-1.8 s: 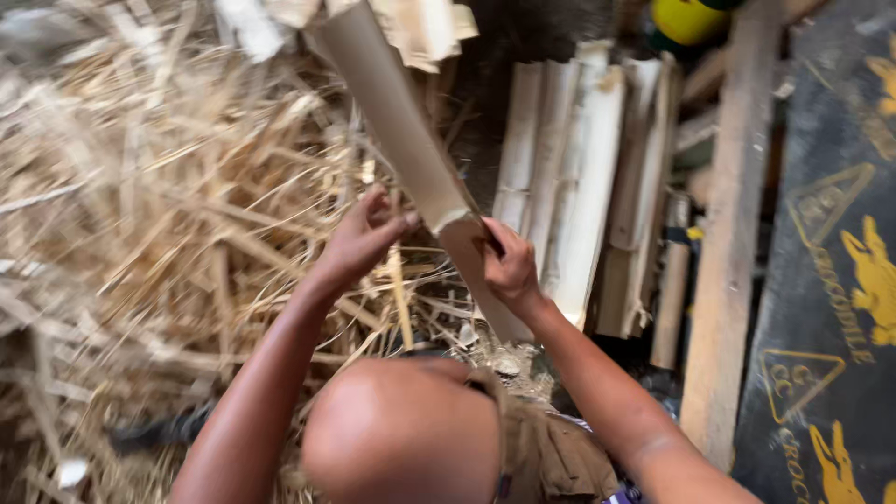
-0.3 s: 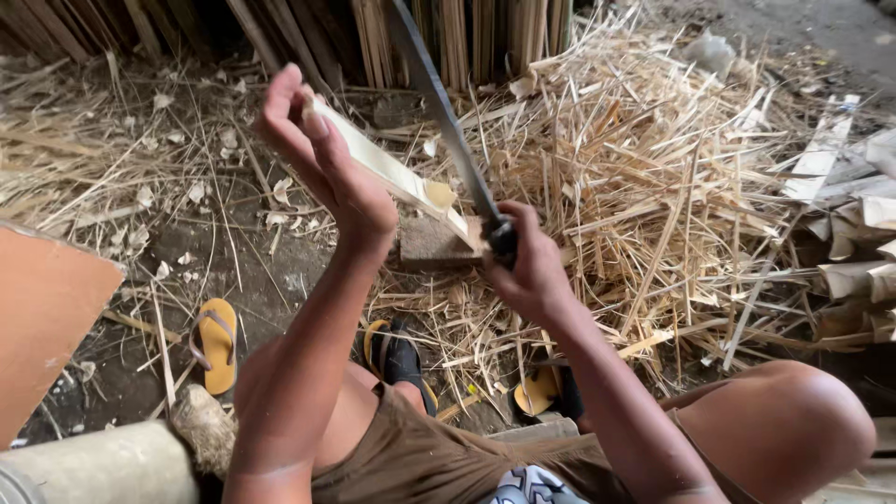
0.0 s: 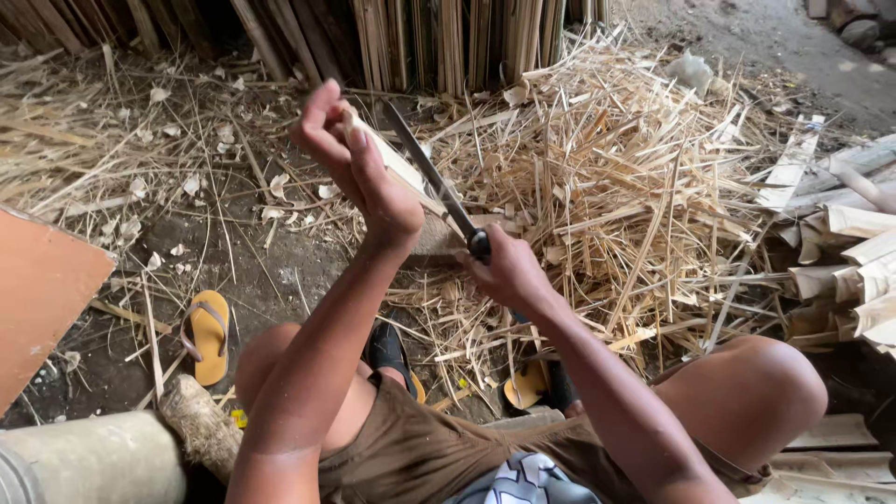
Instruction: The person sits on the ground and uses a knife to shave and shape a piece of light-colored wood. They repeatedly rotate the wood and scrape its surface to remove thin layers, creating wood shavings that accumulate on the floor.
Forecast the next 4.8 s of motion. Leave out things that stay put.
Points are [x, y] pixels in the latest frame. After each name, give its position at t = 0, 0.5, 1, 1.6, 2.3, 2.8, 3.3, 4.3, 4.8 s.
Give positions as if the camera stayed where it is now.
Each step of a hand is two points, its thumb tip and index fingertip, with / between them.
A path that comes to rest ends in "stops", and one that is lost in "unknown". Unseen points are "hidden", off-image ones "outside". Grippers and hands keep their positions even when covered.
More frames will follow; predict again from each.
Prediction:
split bamboo slat: [392, 165] [406, 153] [400, 166] [370, 170] [369, 151] [400, 182] [412, 202] [408, 195] [407, 187]
machete with dark blade and blue-tipped handle: [441, 189] [450, 182] [449, 192] [461, 226] [481, 244] [468, 212] [437, 194] [414, 196] [454, 205]
left hand: [351, 128]/[336, 89] [371, 130]/[355, 99] [362, 134]/[342, 97] [307, 133]/[299, 107] [306, 125]/[291, 77] [373, 156]/[342, 132] [389, 198]/[355, 188] [385, 185]/[345, 174] [387, 177]/[348, 163]
right hand: [472, 255]/[482, 251] [476, 249]/[492, 244] [479, 259]/[491, 247] [493, 264]/[501, 261] [492, 286]/[499, 281] [490, 285]/[501, 272] [467, 298]/[485, 278] [465, 298]/[484, 286] [480, 273]/[481, 262]

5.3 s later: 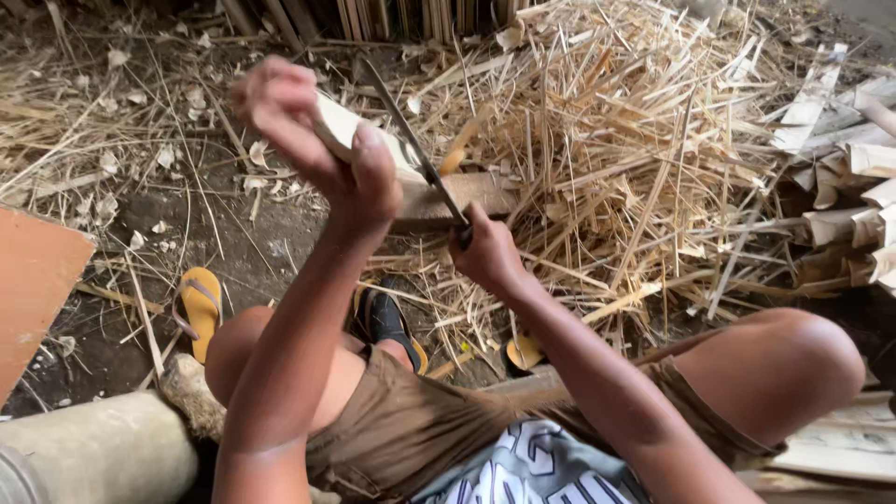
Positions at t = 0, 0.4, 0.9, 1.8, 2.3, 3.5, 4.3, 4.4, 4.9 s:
split bamboo slat: [357, 140] [389, 151] [351, 131] [311, 152] [305, 136] [388, 169] [378, 171] [371, 171] [322, 158]
machete with dark blade and blue-tipped handle: [427, 168] [478, 116] [433, 173] [460, 220] [428, 199] [415, 169] [349, 175] [417, 173] [418, 194]
left hand: [364, 130]/[340, 117] [365, 117]/[325, 103] [323, 105]/[280, 88] [225, 116]/[186, 99] [218, 106]/[179, 83] [366, 192]/[317, 166] [339, 187]/[287, 169] [339, 195]/[292, 176] [256, 133]/[195, 96]
right hand: [452, 242]/[463, 232] [474, 218]/[496, 209] [452, 240]/[458, 227] [468, 257]/[476, 252] [439, 256]/[447, 251] [454, 272]/[467, 259] [432, 266]/[441, 252] [447, 242]/[451, 226] [448, 251]/[446, 234]

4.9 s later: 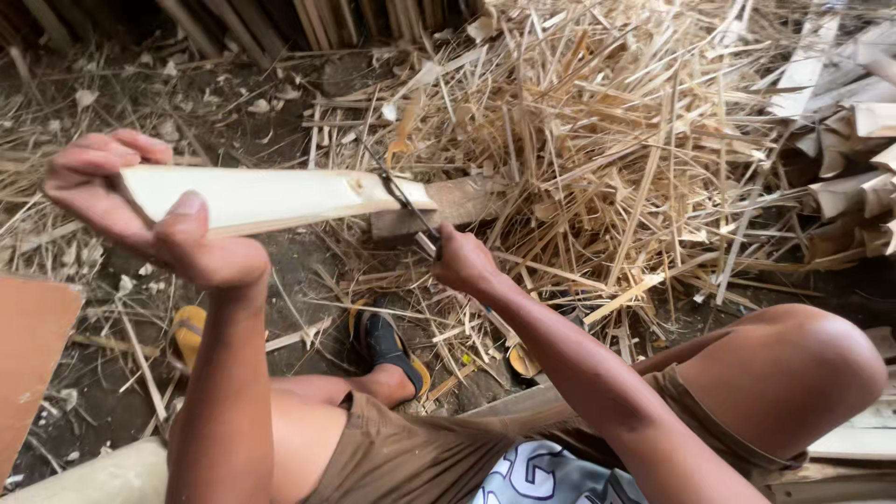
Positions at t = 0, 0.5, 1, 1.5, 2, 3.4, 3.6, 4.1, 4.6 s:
split bamboo slat: [280, 199] [259, 187] [244, 167] [244, 150] [280, 160] [306, 182] [316, 190] [298, 183] [282, 180]
machete with dark blade and blue-tipped handle: [406, 203] [411, 202] [436, 200] [413, 202] [483, 219] [488, 206] [427, 194] [370, 193] [470, 229]
left hand: [201, 183]/[128, 153] [129, 174]/[93, 133] [111, 162]/[82, 120] [68, 121]/[85, 68] [100, 105]/[140, 77] [132, 151]/[210, 138] [157, 164]/[225, 144] [133, 163]/[192, 130] [196, 145]/[165, 123]
right hand: [443, 260]/[439, 243] [444, 259]/[438, 246] [462, 257]/[464, 245] [461, 263]/[461, 250] [493, 256]/[498, 248] [509, 247]/[510, 236] [463, 264]/[461, 250] [434, 271]/[439, 262] [482, 275]/[483, 267]

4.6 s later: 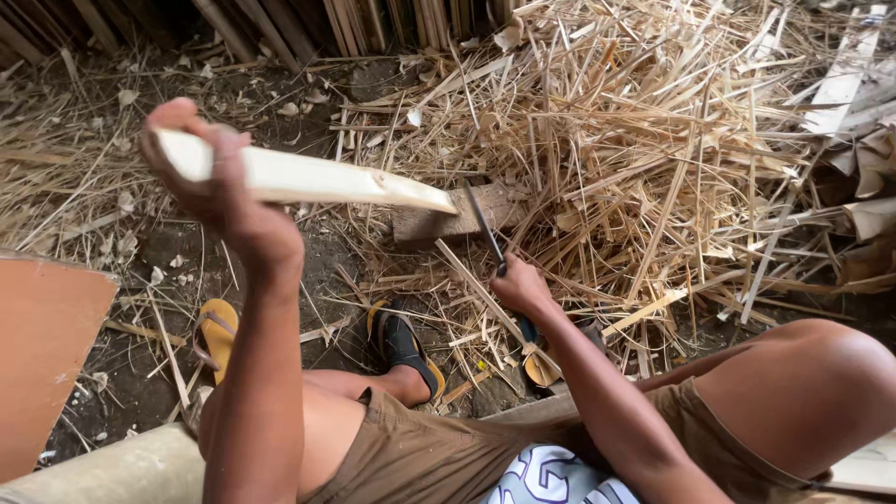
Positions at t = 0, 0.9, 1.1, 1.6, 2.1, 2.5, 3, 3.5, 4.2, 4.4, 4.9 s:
split bamboo slat: [308, 179] [298, 155] [330, 162] [336, 145] [325, 141] [338, 132] [316, 128] [280, 130] [332, 118] [294, 133] [288, 147]
machete with dark blade and blue-tipped handle: [487, 234] [498, 233] [478, 233] [395, 175] [387, 163] [417, 165] [425, 178] [411, 191] [493, 224] [564, 213] [482, 237]
left hand: [229, 143]/[201, 122] [218, 89]/[180, 115] [304, 122]/[225, 117] [305, 114]/[228, 94] [296, 113]/[222, 102] [309, 112]/[227, 87] [279, 87]/[189, 67] [205, 92]/[112, 70] [297, 75]/[213, 46] [349, 138]/[296, 106] [350, 151]/[333, 129]
right hand: [498, 280]/[499, 272] [505, 270]/[509, 253] [492, 279]/[498, 273] [452, 293]/[466, 281] [444, 282]/[463, 271] [459, 264]/[466, 252] [459, 256]/[461, 252] [456, 266]/[458, 263] [502, 268]/[509, 256] [561, 262]/[568, 257] [493, 279]/[502, 274]

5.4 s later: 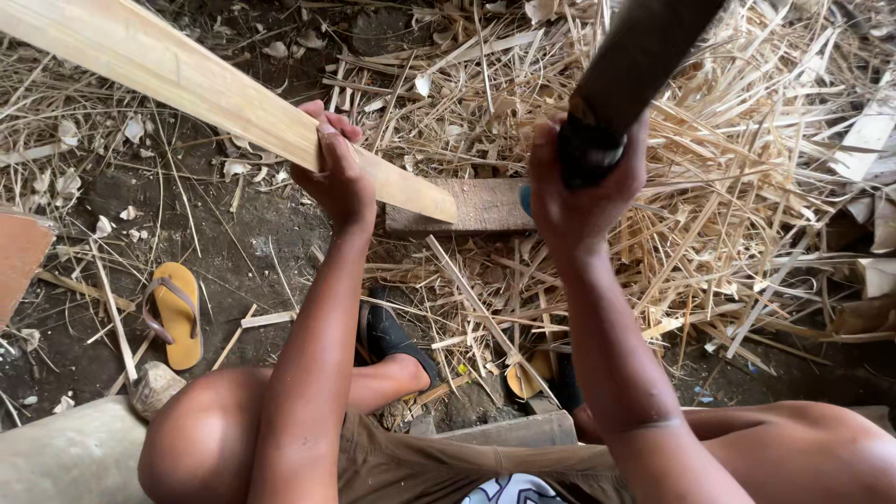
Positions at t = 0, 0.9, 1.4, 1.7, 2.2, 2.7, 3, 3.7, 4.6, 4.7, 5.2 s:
split bamboo slat: [259, 115] [246, 118] [266, 104] [285, 118] [269, 127] [405, 209] [429, 221] [306, 156] [311, 199] [309, 194] [292, 188]
machete with dark blade and blue-tipped handle: [630, 70] [457, 197] [466, 201] [490, 128] [484, 221] [508, 214] [538, 185] [482, 230] [438, 217] [432, 218] [411, 220]
left hand: [334, 129]/[330, 111] [336, 129]/[326, 112] [361, 129]/[350, 108] [361, 134]/[354, 115] [353, 134]/[339, 117] [390, 214]/[391, 210] [454, 244]/[424, 207] [306, 137]/[273, 81] [281, 192]/[229, 133] [279, 184]/[233, 136] [254, 175]/[204, 121]
right hand: [536, 154]/[559, 143] [474, 250]/[477, 240] [477, 228]/[483, 216] [487, 208]/[496, 208] [488, 265]/[491, 260] [492, 263]/[501, 261] [512, 243]/[523, 241] [494, 280]/[501, 276] [455, 271]/[465, 263] [452, 274]/[461, 266] [439, 270]/[446, 256]

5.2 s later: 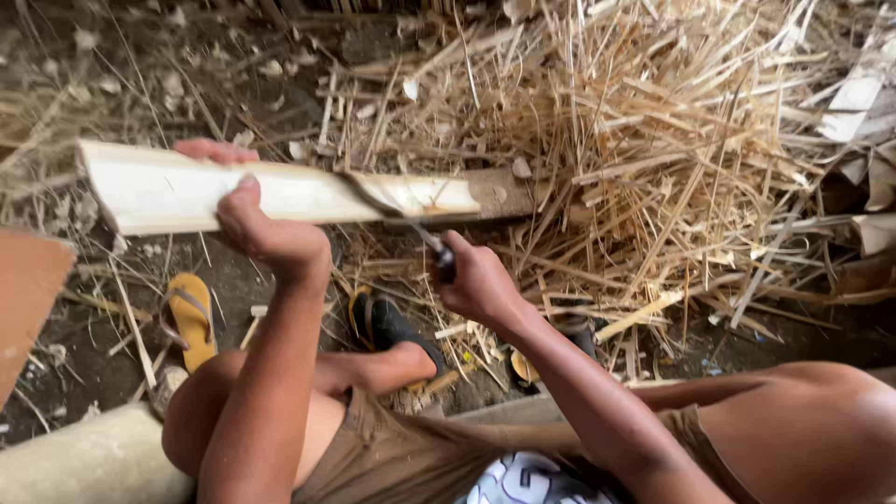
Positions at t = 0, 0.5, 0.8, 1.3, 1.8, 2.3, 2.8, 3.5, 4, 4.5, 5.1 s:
split bamboo slat: [287, 193] [276, 183] [278, 176] [286, 179] [287, 189] [279, 194] [268, 194] [300, 162] [296, 183] [297, 171] [291, 157]
machete with dark blade and blue-tipped handle: [409, 220] [427, 213] [479, 220] [424, 210] [417, 213] [441, 201] [457, 194] [470, 213] [493, 215] [477, 197] [488, 225]
left hand: [250, 183]/[201, 136] [247, 180]/[206, 121] [247, 171]/[215, 123] [251, 170]/[229, 115] [245, 188]/[231, 137] [217, 186]/[202, 141] [217, 183]/[198, 141] [244, 145]/[265, 97] [222, 165]/[253, 132] [228, 144]/[310, 146] [260, 133]/[246, 98]
right hand: [440, 267]/[445, 252] [462, 263]/[466, 248] [496, 261]/[500, 250] [450, 258]/[452, 242] [439, 273]/[441, 255] [454, 251]/[465, 247] [475, 259]/[471, 249] [476, 271]/[482, 259] [507, 270]/[507, 259] [503, 259]/[502, 255] [503, 268]/[504, 266]

